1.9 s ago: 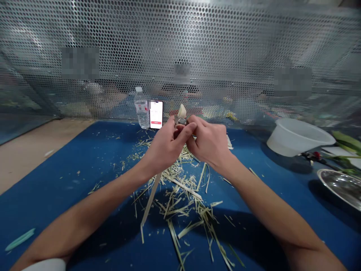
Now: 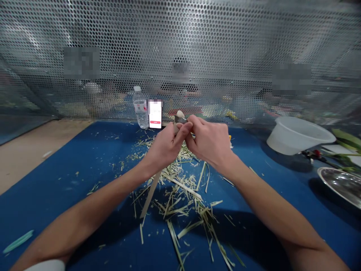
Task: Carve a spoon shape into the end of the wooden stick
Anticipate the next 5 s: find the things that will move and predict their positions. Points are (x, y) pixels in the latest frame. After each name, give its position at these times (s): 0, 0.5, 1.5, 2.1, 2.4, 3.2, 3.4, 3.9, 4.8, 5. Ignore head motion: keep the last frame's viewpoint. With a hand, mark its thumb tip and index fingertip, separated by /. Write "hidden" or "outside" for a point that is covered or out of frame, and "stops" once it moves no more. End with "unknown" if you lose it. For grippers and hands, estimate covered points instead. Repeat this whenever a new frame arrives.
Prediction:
pale wooden stick: (161, 162) (161, 162) (161, 161) (161, 161) (161, 162) (162, 161) (163, 161) (164, 161) (174, 155) (173, 156)
yellow and black utility knife: (201, 129) (200, 131) (198, 132) (199, 132) (199, 131) (201, 131) (200, 131) (201, 131) (210, 121) (209, 121)
left hand: (196, 125)/(182, 142) (194, 127)/(180, 142) (192, 126)/(181, 141) (191, 125)/(181, 140) (192, 125)/(183, 141) (194, 127)/(181, 143) (192, 125)/(181, 141) (194, 126)/(182, 141) (185, 125)/(190, 133) (179, 125)/(188, 131)
right hand: (185, 129)/(189, 130) (186, 130)/(190, 130) (185, 131)/(189, 132) (185, 131)/(190, 132) (188, 129)/(192, 131) (189, 131)/(192, 132) (189, 129)/(193, 131) (189, 127)/(194, 130) (194, 118)/(201, 124) (194, 118)/(200, 127)

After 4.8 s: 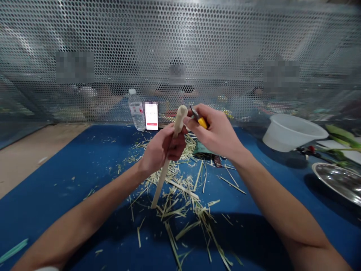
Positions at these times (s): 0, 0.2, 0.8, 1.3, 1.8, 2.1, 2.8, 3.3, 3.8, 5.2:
pale wooden stick: (168, 157) (167, 159) (171, 162) (174, 156) (176, 151) (175, 148) (171, 147) (176, 138) (172, 134) (162, 157)
yellow and black utility knife: (202, 122) (202, 122) (200, 124) (202, 120) (203, 120) (203, 120) (199, 120) (211, 117) (211, 117) (209, 126)
left hand: (178, 127)/(183, 134) (173, 128)/(181, 133) (174, 130)/(186, 138) (180, 126)/(181, 129) (187, 130)/(185, 133) (183, 127)/(183, 128) (180, 126)/(182, 127) (187, 129)/(185, 132) (183, 131)/(184, 130) (190, 131)/(186, 129)
right hand: (186, 120)/(193, 126) (187, 120)/(193, 128) (182, 123)/(192, 129) (187, 115)/(197, 126) (189, 115)/(189, 123) (188, 117)/(188, 122) (189, 113)/(189, 124) (193, 108)/(192, 113) (196, 107)/(192, 115) (189, 127)/(190, 117)

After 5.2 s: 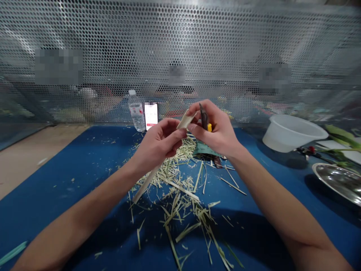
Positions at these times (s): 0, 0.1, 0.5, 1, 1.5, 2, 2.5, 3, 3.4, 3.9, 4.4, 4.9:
pale wooden stick: (162, 158) (164, 158) (164, 167) (165, 167) (166, 164) (166, 161) (166, 161) (164, 162) stops
yellow and black utility knife: (209, 127) (208, 127) (207, 129) (210, 125) (209, 128) (198, 133) (198, 133) (200, 131) (198, 132) (197, 132) (199, 131) (201, 130)
left hand: (190, 132)/(186, 130) (188, 131)/(186, 132) (183, 128)/(183, 142) (184, 130)/(190, 138) (178, 123)/(188, 130) (186, 134)/(183, 131) (191, 131)/(181, 137) (188, 125)/(176, 137) (187, 122)/(176, 135) (188, 124)/(176, 138) (187, 124)/(178, 139) (193, 121)/(180, 136)
right hand: (189, 129)/(190, 118) (189, 128)/(188, 117) (187, 129)/(183, 120) (190, 118)/(187, 119) (204, 109)/(202, 111) (185, 135)/(189, 132) (185, 134)/(189, 130) (183, 130)/(188, 131) (183, 129)/(187, 131) (184, 127)/(188, 129) (184, 128)/(188, 127) (186, 125)/(191, 127)

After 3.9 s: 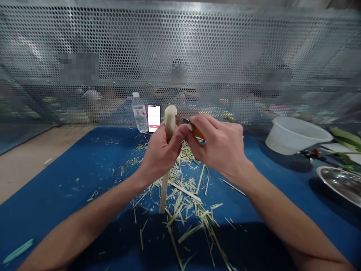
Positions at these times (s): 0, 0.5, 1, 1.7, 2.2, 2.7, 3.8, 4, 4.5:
yellow and black utility knife: (200, 133) (202, 133) (204, 132) (208, 123) (202, 126) (212, 120) (206, 134) stops
left hand: (192, 126)/(179, 140) (191, 126)/(181, 140) (197, 123)/(183, 138) (196, 128)/(183, 141) (191, 139)/(188, 141) (183, 120)/(187, 136) (199, 140)/(187, 139) (202, 138)/(186, 140) (192, 134)/(180, 138)
right hand: (187, 129)/(191, 130) (188, 129)/(191, 129) (190, 127)/(194, 129) (190, 118)/(200, 127) (183, 125)/(198, 134) (195, 113)/(201, 125) (193, 140)/(198, 137) (192, 136)/(198, 136) (188, 135)/(196, 136)

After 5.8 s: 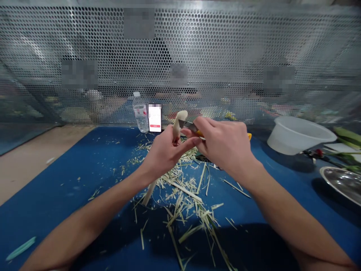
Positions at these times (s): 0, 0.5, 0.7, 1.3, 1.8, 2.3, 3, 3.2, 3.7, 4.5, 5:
pale wooden stick: (163, 157) (166, 157) (166, 165) (170, 163) (168, 163) (171, 163) (170, 165) (170, 162) (169, 162) (167, 166) (167, 167)
yellow and black utility knife: (209, 133) (207, 136) (206, 138) (208, 139) (208, 141) (211, 138) (216, 133) (212, 138) stops
left hand: (198, 142)/(182, 142) (203, 147)/(185, 135) (205, 147)/(187, 137) (198, 145)/(183, 140) (193, 149)/(178, 137) (198, 152)/(186, 139) (206, 146)/(186, 146) (207, 155)/(186, 140) (206, 149)/(185, 142) (202, 142)/(184, 147) (201, 141)/(183, 146)
right hand: (192, 133)/(199, 133) (191, 138)/(195, 138) (189, 142)/(192, 140) (186, 146)/(187, 138) (186, 145)/(189, 136) (193, 141)/(196, 136) (198, 134)/(201, 131) (194, 142)/(198, 138) (194, 138)/(198, 136) (196, 136)/(198, 133) (195, 134)/(198, 135)

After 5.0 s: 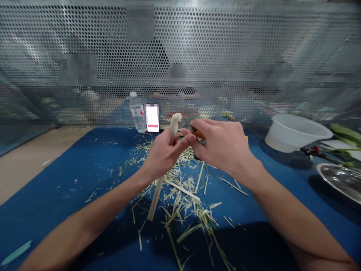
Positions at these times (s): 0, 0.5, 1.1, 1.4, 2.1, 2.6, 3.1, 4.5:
pale wooden stick: (164, 167) (168, 169) (171, 167) (172, 167) (176, 169) (174, 155) (171, 151) (165, 165)
yellow and black utility knife: (206, 136) (209, 123) (207, 122) (202, 127) (200, 125) (205, 118) (207, 119) (199, 132)
left hand: (197, 141)/(179, 145) (189, 132)/(184, 139) (175, 126)/(183, 137) (178, 127)/(182, 144) (186, 128)/(189, 136) (190, 134)/(189, 129) (189, 136)/(188, 132) (190, 129)/(183, 141)
right hand: (191, 134)/(194, 134) (194, 118)/(200, 125) (187, 121)/(201, 131) (182, 128)/(192, 132) (189, 119)/(201, 131) (203, 106)/(200, 122) (205, 104)/(200, 121) (185, 136)/(187, 127)

